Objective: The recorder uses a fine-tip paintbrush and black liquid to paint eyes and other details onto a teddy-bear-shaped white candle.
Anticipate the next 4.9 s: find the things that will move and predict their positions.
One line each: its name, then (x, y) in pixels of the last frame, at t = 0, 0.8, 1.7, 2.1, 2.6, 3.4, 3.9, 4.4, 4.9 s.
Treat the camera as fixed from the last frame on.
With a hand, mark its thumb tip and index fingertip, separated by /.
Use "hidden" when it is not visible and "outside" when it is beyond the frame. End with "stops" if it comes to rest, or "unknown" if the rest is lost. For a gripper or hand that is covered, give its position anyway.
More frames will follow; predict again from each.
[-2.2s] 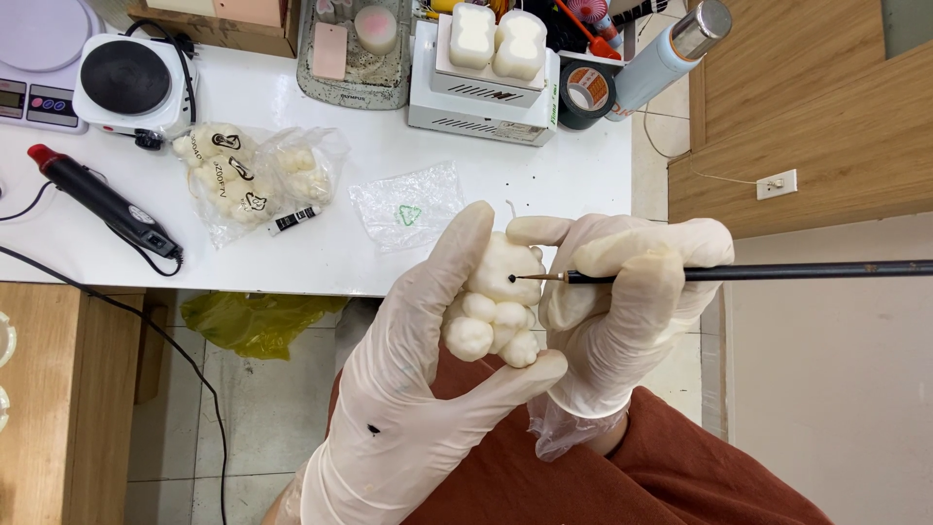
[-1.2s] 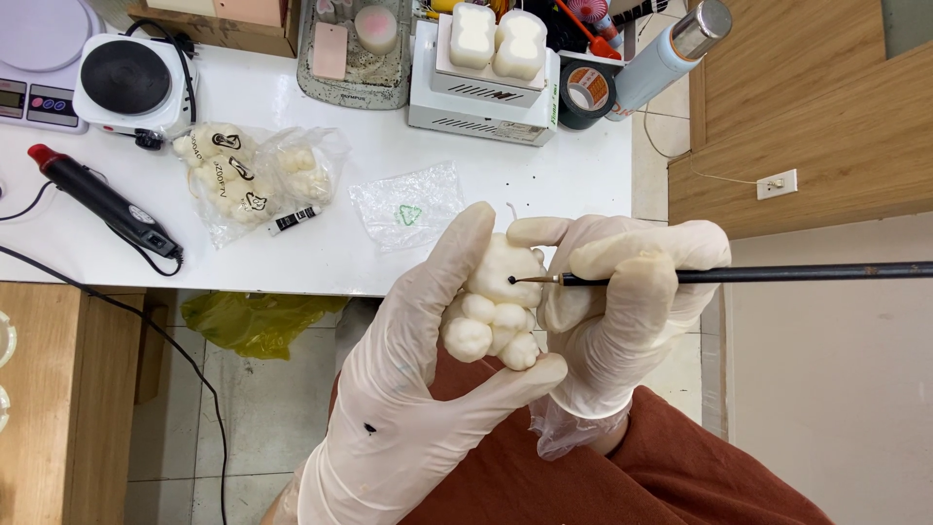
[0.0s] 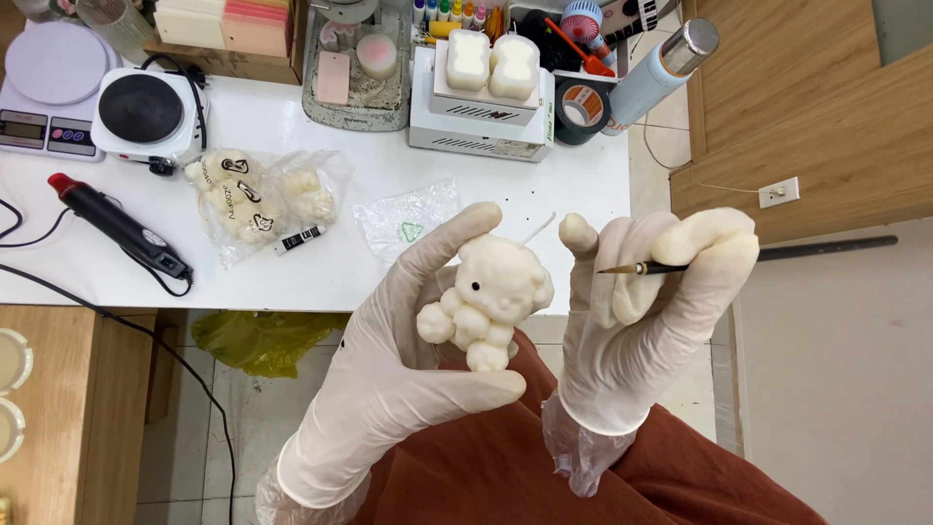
white teddy-bear candle: (485, 300) (507, 263) (485, 288) (490, 273) (488, 276) stops
black fine-tip paintbrush: (744, 257) (693, 257) (699, 222) (712, 338) (695, 327) (685, 320) (686, 321) (683, 314) (682, 306)
left hand: (516, 390)/(483, 217) (511, 319)/(465, 194) (511, 368)/(463, 205) (524, 353)/(458, 202) (535, 348)/(436, 197) (531, 350)/(432, 202) (531, 351)/(430, 201) (535, 354)/(436, 198) (542, 354)/(440, 194)
right hand: (742, 255)/(659, 270) (696, 245)/(622, 244) (703, 226)/(623, 253) (643, 329)/(596, 294) (626, 315)/(589, 295) (609, 323)/(564, 299) (607, 322)/(546, 305) (617, 319)/(553, 303) (625, 317)/(585, 283)

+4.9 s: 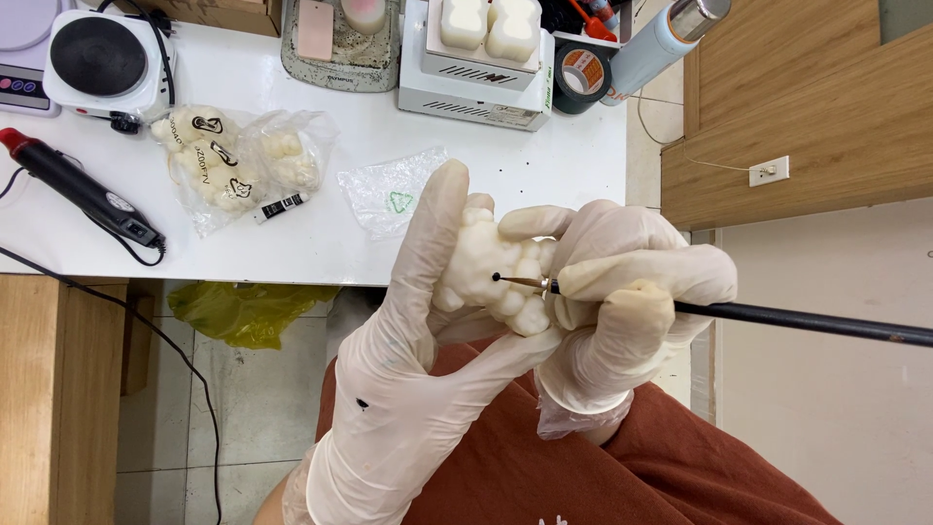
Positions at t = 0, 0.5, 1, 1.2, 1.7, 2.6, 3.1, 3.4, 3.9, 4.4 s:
white teddy-bear candle: (493, 268) (492, 268) (493, 266) (492, 266) (496, 265) (516, 205) (533, 227) (522, 226) (503, 226) (451, 185)
black fine-tip paintbrush: (725, 311) (722, 312) (721, 306) (720, 303) (732, 283) (667, 209) (704, 125) (726, 113) (709, 132) (750, 213)
left hand: (553, 350)/(446, 170) (550, 353)/(445, 177) (549, 350)/(443, 174) (554, 344)/(446, 165) (549, 351)/(448, 174) (543, 295)/(442, 154) (485, 332)/(397, 129) (524, 325)/(459, 150) (527, 301)/(451, 139) (491, 262)/(393, 124)
right hand: (661, 322)/(608, 277) (650, 323)/(585, 289) (650, 316)/(600, 277) (653, 315)/(606, 272) (692, 294)/(619, 270) (639, 152)/(590, 125) (626, 86)/(548, 106) (601, 84)/(526, 110) (650, 80)/(545, 86) (707, 176)/(643, 164)

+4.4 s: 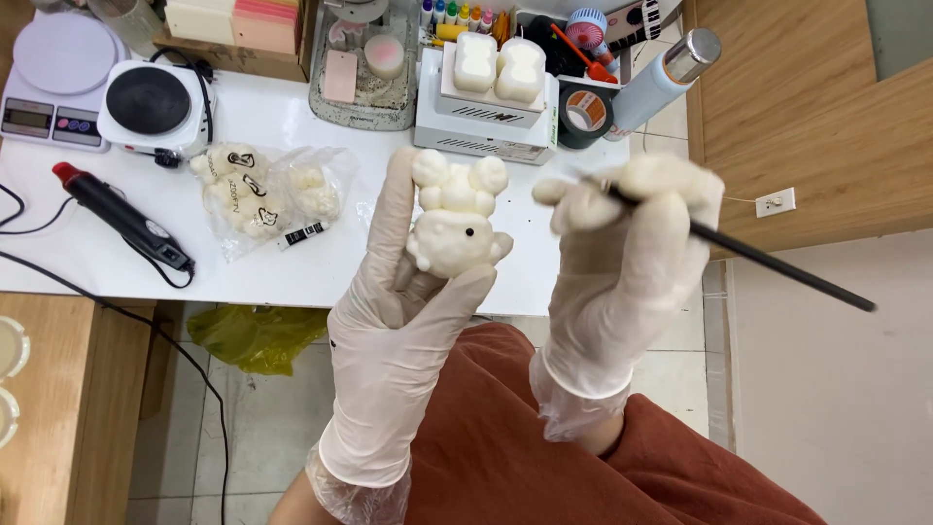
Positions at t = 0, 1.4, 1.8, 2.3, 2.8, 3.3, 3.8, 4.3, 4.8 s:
white teddy-bear candle: (456, 213) (454, 242) (451, 241) (448, 242) (464, 246) (474, 245) stops
black fine-tip paintbrush: (717, 238) (676, 387) (677, 391) (679, 384) (716, 348) (686, 334) (700, 344) (694, 347) (693, 350)
left hand: (491, 282)/(406, 160) (502, 316)/(372, 206) (497, 318)/(369, 203) (502, 314)/(365, 210) (501, 330)/(387, 191) (499, 326)/(415, 189) (499, 323)/(406, 189) (500, 323)/(414, 189) (503, 320)/(414, 185)
right hand: (677, 206)/(624, 195) (612, 346)/(578, 296) (602, 350)/(574, 292) (601, 343)/(581, 286) (663, 323)/(625, 289) (655, 331)/(612, 296) (617, 297)/(594, 293) (607, 315)/(561, 302) (602, 321)/(549, 303)

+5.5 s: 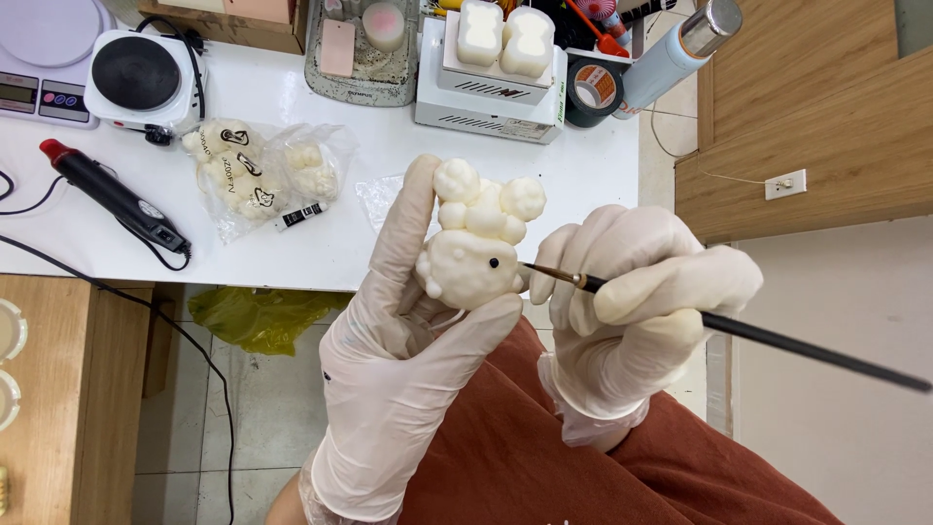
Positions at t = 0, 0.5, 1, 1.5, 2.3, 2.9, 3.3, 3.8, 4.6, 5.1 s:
white teddy-bear candle: (477, 233) (476, 237) (482, 240) (483, 240) (484, 240) (481, 239) (459, 215) (480, 226) (445, 235) (463, 230)
black fine-tip paintbrush: (727, 325) (730, 316) (722, 318) (722, 322) (724, 308) (733, 308) (658, 284) (600, 245) (657, 187) (597, 254)
left hand: (508, 318)/(415, 171) (508, 321)/(423, 173) (511, 323)/(431, 177) (513, 322)/(433, 176) (514, 324)/(437, 178) (512, 319)/(435, 173) (458, 292)/(413, 168) (443, 279)/(407, 176) (488, 289)/(396, 157) (472, 277)/(393, 173)
right hand: (658, 292)/(631, 284) (644, 288)/(640, 271) (632, 302)/(620, 274) (619, 310)/(590, 284) (643, 289)/(630, 269) (648, 282)/(634, 267) (545, 306)/(615, 195) (474, 320)/(567, 159) (613, 328)/(622, 79) (473, 311)/(571, 165)

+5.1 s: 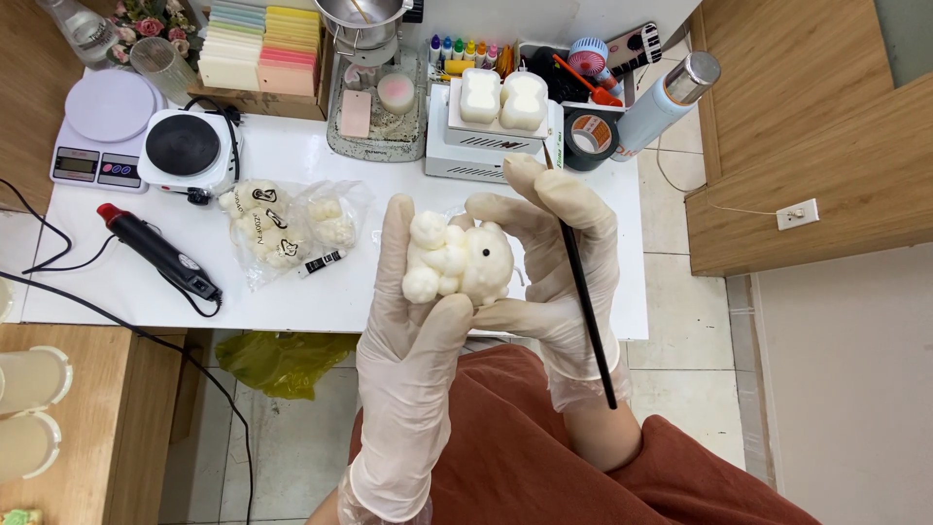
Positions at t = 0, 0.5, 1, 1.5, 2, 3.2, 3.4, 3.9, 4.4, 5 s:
white teddy-bear candle: (458, 260) (464, 281) (465, 282) (468, 285) (475, 286) (463, 283) (464, 284) stops
black fine-tip paintbrush: (579, 277) (612, 267) (681, 301) (696, 266) (690, 284) (680, 288) stops
left hand: (466, 301)/(396, 212) (487, 320)/(417, 205) (489, 316)/(420, 207) (496, 321)/(421, 207) (504, 324)/(431, 206) (494, 322)/(415, 205) (494, 322)/(412, 205) (499, 329)/(420, 209) stops
right hand: (470, 333)/(549, 199) (518, 333)/(550, 171) (628, 276)/(605, 264) (634, 250)/(596, 251) (645, 282)/(600, 273) (611, 280)/(589, 272) (622, 290)/(596, 268) (615, 291)/(591, 267) (604, 289)/(577, 277) (603, 274)/(576, 273)

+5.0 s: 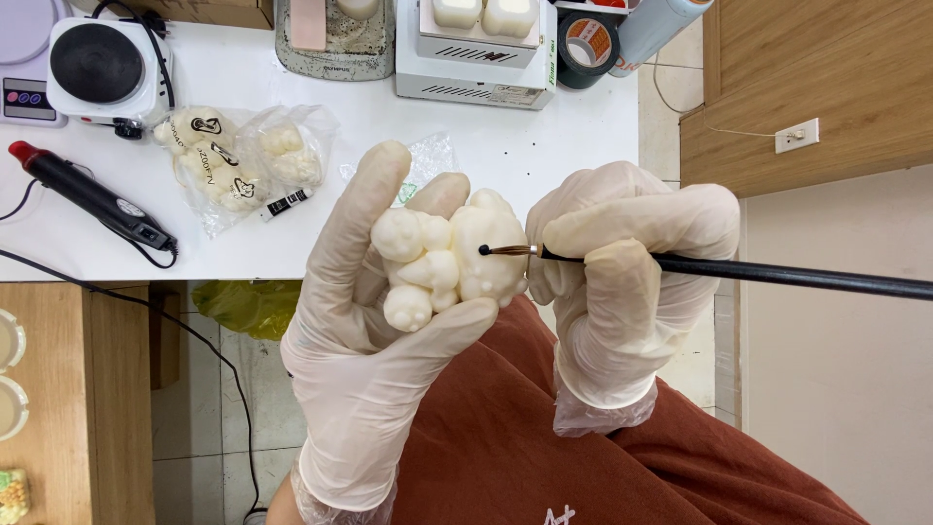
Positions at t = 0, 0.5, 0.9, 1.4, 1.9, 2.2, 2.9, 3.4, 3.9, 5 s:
white teddy-bear candle: (450, 258) (451, 259) (454, 262) (466, 292) (465, 284) (461, 276) (455, 271) (455, 267) (451, 251) (448, 235)
black fine-tip paintbrush: (719, 268) (718, 263) (725, 249) (751, 289) (740, 298) (730, 305) (726, 299) (728, 282) (732, 253) (757, 226)
left hand: (487, 309)/(382, 167) (487, 310)/(386, 165) (491, 313)/(392, 163) (500, 350)/(405, 198) (499, 338)/(411, 183) (499, 327)/(410, 174) (490, 314)/(404, 172) (488, 312)/(408, 173) (481, 290)/(412, 161) (478, 268)/(418, 152)
right hand: (622, 248)/(583, 240) (618, 223)/(577, 243) (654, 232)/(611, 234) (717, 274)/(689, 269) (678, 285)/(647, 286) (653, 289)/(618, 282) (613, 287)/(576, 278) (620, 267)/(595, 265) (607, 234)/(575, 244) (576, 213)/(553, 222)

